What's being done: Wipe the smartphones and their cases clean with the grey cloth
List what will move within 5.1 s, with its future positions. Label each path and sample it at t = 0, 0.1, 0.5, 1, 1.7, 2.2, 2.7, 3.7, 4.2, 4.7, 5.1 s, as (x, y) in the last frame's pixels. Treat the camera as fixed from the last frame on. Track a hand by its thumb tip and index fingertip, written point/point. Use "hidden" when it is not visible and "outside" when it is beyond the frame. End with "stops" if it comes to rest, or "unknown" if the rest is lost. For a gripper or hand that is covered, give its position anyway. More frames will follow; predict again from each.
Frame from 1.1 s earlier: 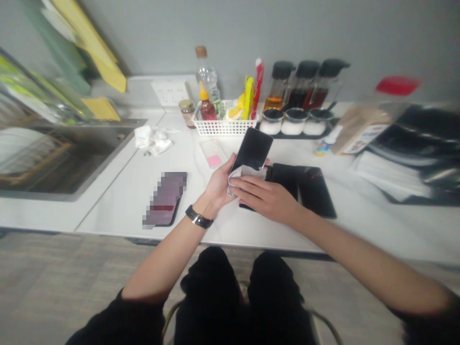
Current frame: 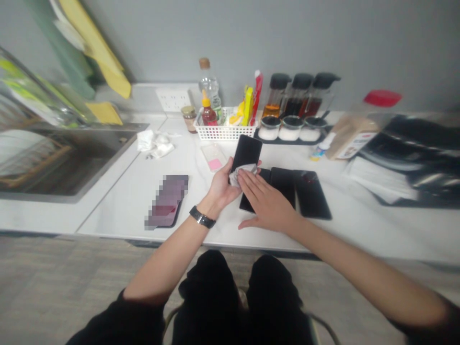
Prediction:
lilac smartphone: (245, 161) (247, 163) (242, 160) (243, 161) (240, 160) (243, 161) (242, 161) (250, 164) (258, 158) (252, 169) (251, 170)
grey cloth: (243, 174) (252, 160) (239, 176) (234, 166) (234, 178) (240, 172) (240, 181) (241, 167) (254, 158) (268, 149) (280, 141)
left hand: (234, 157)/(252, 158) (236, 159)/(249, 157) (230, 156)/(248, 155) (232, 161)/(249, 157) (227, 156)/(249, 156) (230, 157)/(251, 156) (230, 157)/(251, 158) (238, 164)/(256, 162) (257, 170)/(260, 154) (239, 157)/(257, 159) (236, 158)/(262, 164)
right hand: (234, 231)/(237, 175) (238, 210)/(248, 160) (230, 229)/(235, 175) (222, 226)/(226, 170) (235, 239)/(230, 181) (231, 228)/(237, 174) (225, 241)/(232, 182) (219, 218)/(233, 166) (260, 156)/(252, 155) (255, 159)/(257, 161) (271, 147)/(271, 144)

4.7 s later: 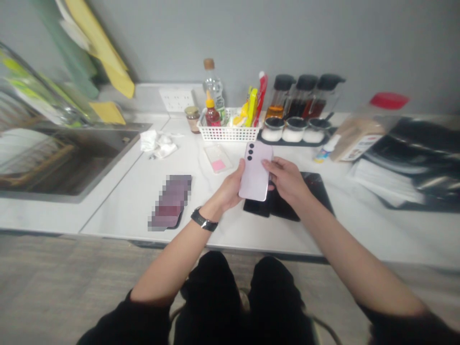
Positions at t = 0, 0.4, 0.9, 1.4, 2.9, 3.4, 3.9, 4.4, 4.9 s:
lilac smartphone: (257, 171) (255, 171) (251, 178) (254, 174) (250, 167) (248, 167) (251, 170) (251, 173) (257, 177)
grey cloth: (273, 151) (285, 143) (262, 150) (268, 147) (241, 164) (247, 181) (258, 160) (266, 153) (277, 156)
left hand: (244, 159)/(261, 160) (240, 159)/(266, 166) (242, 161)/(256, 159) (241, 159)/(261, 156) (232, 157)/(253, 155) (229, 155)/(256, 155) (236, 157)/(257, 156) (240, 159)/(258, 159) (248, 164)/(266, 166)
right hand: (260, 161)/(262, 162) (276, 149)/(276, 146) (241, 195)/(247, 153) (257, 183)/(257, 146) (241, 214)/(234, 165) (248, 233)/(240, 185) (245, 219)/(249, 163) (246, 214)/(252, 161) (256, 211)/(269, 159)

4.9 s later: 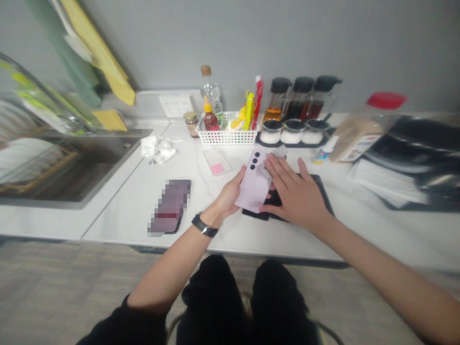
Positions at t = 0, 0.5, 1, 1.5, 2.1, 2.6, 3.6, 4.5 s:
lilac smartphone: (255, 180) (255, 182) (250, 176) (246, 172) (242, 170) (222, 188) (222, 208) (222, 219)
grey cloth: (274, 159) (273, 161) (261, 161) (251, 183) (236, 182) (266, 167) (277, 170) (276, 172)
left hand: (246, 168)/(264, 169) (246, 168)/(265, 170) (237, 165)/(256, 162) (235, 165)/(260, 167) (230, 164)/(254, 164) (206, 173)/(230, 176) (231, 209)/(212, 201) (220, 168)/(214, 168)
right hand: (255, 215)/(265, 163) (257, 212)/(263, 165) (247, 216)/(244, 170) (248, 227)/(238, 193) (240, 199)/(231, 198) (272, 180)/(261, 182) (278, 174)/(269, 173) (277, 175)/(269, 174)

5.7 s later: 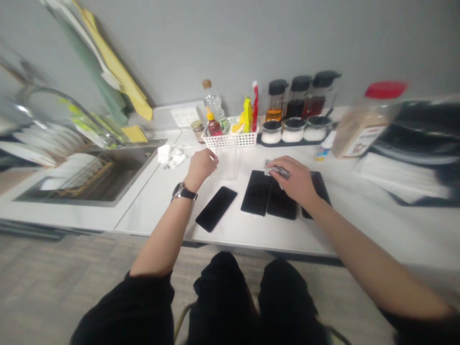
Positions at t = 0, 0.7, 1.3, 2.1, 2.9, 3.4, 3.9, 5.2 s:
grey cloth: (272, 170) (259, 169) (250, 175) (245, 186) (251, 184) (247, 160) (249, 157) (246, 161)
clear phone case: (226, 160) (256, 190) (253, 182) (250, 167) (247, 173) (247, 176) (246, 179) (247, 182)
left hand: (215, 160)/(216, 160) (258, 184)/(260, 166) (245, 192)/(255, 156) (235, 155)/(244, 144) (232, 152)/(247, 149) (234, 154)/(255, 154) (236, 157)/(256, 154) (238, 160)/(256, 154)
right hand: (271, 170)/(268, 169) (262, 179)/(256, 179) (251, 179)/(250, 181) (248, 190)/(245, 196) (257, 179)/(257, 177) (243, 164)/(240, 165) (245, 155)/(243, 156) (245, 167)/(237, 158)

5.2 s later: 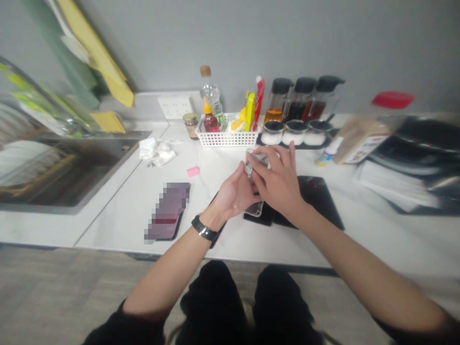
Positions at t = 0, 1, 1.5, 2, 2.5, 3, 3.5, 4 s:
grey cloth: (255, 163) (241, 203) (246, 182) (248, 173) (242, 177) (251, 164) (242, 154) (254, 190)
clear phone case: (252, 187) (244, 179) (241, 175) (245, 177) (239, 172) (245, 170) (242, 169) (247, 188)
left hand: (244, 162)/(264, 156) (229, 156)/(243, 149) (228, 158)/(241, 150) (233, 159)/(249, 154) (230, 154)/(238, 144) (231, 154)/(244, 144) (229, 156)/(239, 144) (255, 169)/(242, 152)
right hand: (254, 170)/(244, 159) (237, 224)/(232, 205) (237, 212)/(239, 186) (227, 209)/(232, 177) (214, 220)/(232, 185) (220, 202)/(239, 173) (213, 191)/(230, 161) (256, 188)/(255, 179)

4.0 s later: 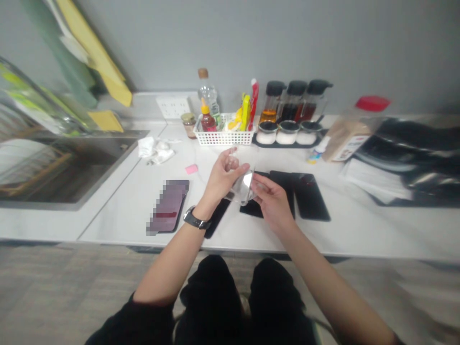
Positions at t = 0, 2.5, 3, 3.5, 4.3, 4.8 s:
grey cloth: (249, 185) (231, 193) (231, 193) (231, 178) (259, 183) (267, 203)
clear phone case: (242, 183) (229, 174) (229, 175) (229, 177) (252, 174) (256, 191)
left hand: (250, 165)/(238, 151) (208, 148)/(225, 139) (210, 149)/(228, 142) (216, 149)/(238, 141) (260, 181)/(258, 167) (250, 193)/(256, 188)
right hand: (250, 183)/(250, 175) (206, 243)/(219, 184) (205, 248)/(219, 183) (198, 225)/(218, 166) (261, 170)/(258, 163) (269, 199)/(270, 196)

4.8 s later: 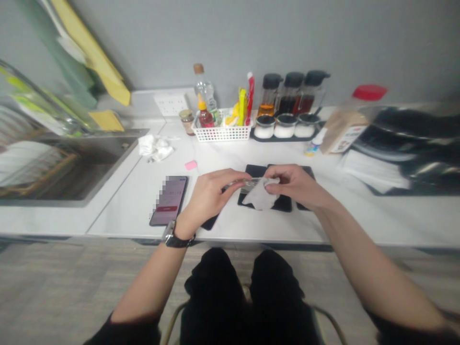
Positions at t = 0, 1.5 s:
grey cloth: (261, 194) (258, 204)
clear phone case: (250, 183) (238, 193)
left hand: (244, 184)/(250, 180) (230, 193)/(229, 191)
right hand: (261, 190)/(264, 187) (247, 201)/(248, 195)

